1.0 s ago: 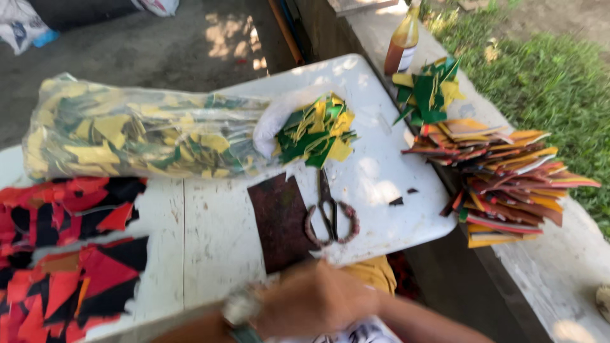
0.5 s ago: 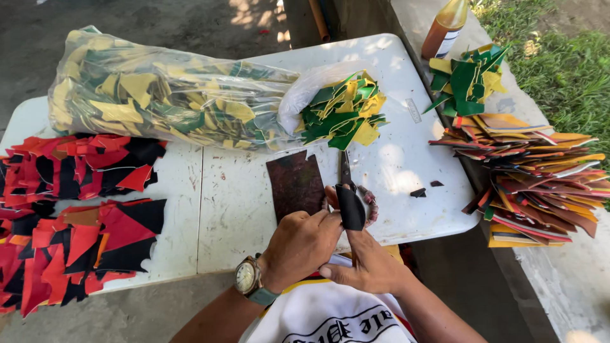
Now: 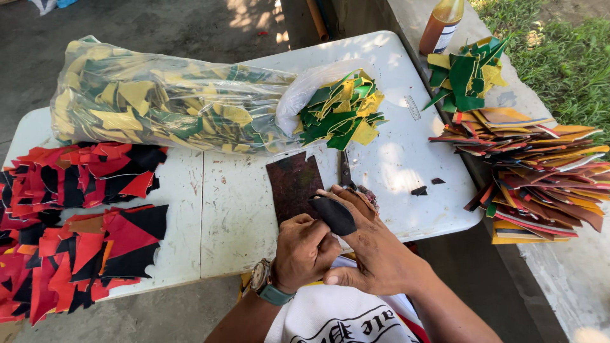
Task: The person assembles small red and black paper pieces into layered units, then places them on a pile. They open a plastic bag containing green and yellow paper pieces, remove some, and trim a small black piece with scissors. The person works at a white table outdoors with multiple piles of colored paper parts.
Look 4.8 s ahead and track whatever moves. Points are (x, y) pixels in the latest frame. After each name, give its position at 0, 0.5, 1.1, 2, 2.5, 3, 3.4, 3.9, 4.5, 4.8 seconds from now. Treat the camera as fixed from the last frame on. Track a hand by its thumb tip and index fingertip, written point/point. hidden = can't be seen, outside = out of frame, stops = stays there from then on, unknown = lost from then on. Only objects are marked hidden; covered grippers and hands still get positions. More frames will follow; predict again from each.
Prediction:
left hand: (332, 236)/(326, 240) (340, 248)/(330, 256) (343, 241)/(335, 230) (327, 234)/(323, 241) (326, 229)/(319, 219) (336, 230)/(327, 234) (334, 235)/(325, 244) (329, 236)/(328, 230) (321, 222)/(321, 209) (281, 193)/(272, 178)
right hand: (326, 284)/(319, 205) (365, 316)/(334, 251) (353, 252)/(353, 231) (347, 250)/(339, 234) (334, 255)/(317, 226) (335, 256)/(322, 199) (328, 248)/(316, 198) (341, 264)/(314, 203) (338, 273)/(324, 238) (407, 168)/(399, 184)

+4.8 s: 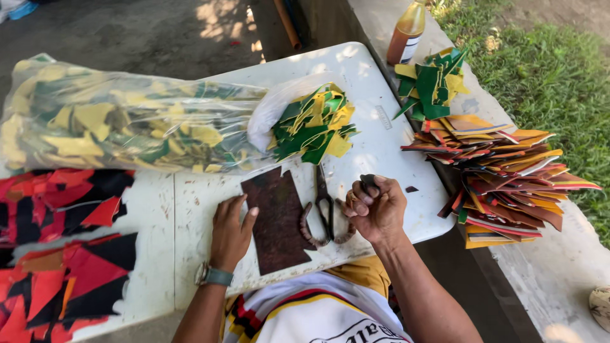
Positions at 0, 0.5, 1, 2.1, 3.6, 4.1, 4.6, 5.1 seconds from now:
large black scissors with wrapped handles: (323, 198) (323, 198) (345, 212) (421, 194) (400, 245) (401, 241) (390, 241) (396, 227)
left hand: (258, 210)/(248, 194) (261, 226)/(248, 206) (263, 221)/(257, 208) (254, 212)/(251, 207) (328, 163)/(347, 144) (316, 155)/(327, 146) (298, 149)/(310, 130) (296, 144)/(292, 121)
right hand: (381, 179)/(374, 195) (379, 162)/(383, 180) (361, 239)/(371, 235) (400, 208)/(397, 226) (384, 257)/(392, 273) (379, 253)/(384, 267) (370, 249)/(375, 264) (370, 236)/(376, 256)

